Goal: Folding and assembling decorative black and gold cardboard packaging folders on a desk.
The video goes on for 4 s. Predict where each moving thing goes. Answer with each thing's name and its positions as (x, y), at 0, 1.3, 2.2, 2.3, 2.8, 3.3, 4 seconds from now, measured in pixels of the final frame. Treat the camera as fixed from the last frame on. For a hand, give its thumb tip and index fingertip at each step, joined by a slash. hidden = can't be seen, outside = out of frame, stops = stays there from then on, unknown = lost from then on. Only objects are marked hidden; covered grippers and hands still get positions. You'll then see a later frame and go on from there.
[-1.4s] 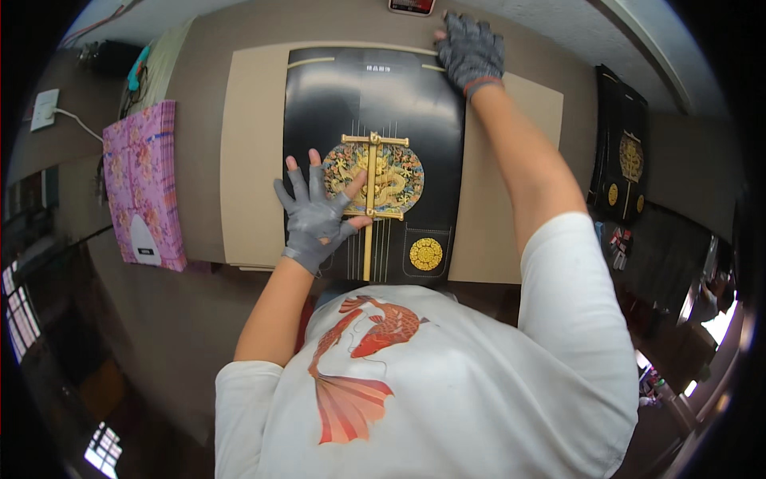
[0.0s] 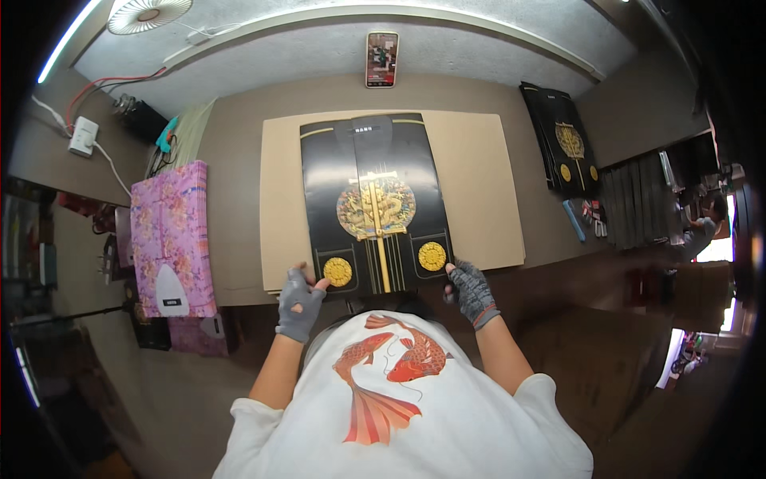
black and gold cardboard folder: (375, 204) (564, 133) stops
left hand: (324, 281)/(304, 260) (331, 233)/(309, 209) (338, 238)/(318, 211) (337, 238)/(316, 211) unknown
right hand: (447, 266)/(448, 262) (532, 151)/(533, 137) (403, 65)/(399, 38) (401, 96)/(393, 71) (402, 123)/(401, 110) (401, 124)/(398, 110) (410, 178)/(406, 159)

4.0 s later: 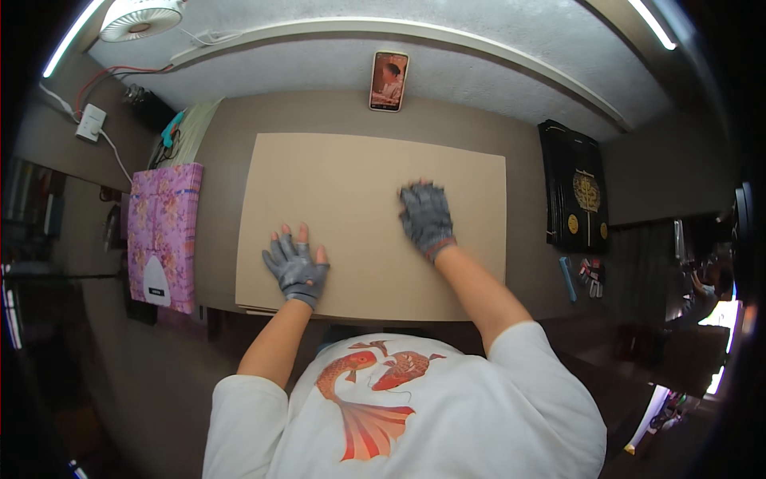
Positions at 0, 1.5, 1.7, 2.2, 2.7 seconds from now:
left hand: (319, 251)/(300, 224) (312, 299)/(318, 292) (308, 297)/(314, 289) (279, 295)/(287, 276) (233, 212)/(240, 197)
right hand: (403, 212)/(402, 191) (448, 315)/(451, 279) (519, 302)/(540, 268) (494, 265)/(494, 253) (491, 265)/(503, 248)

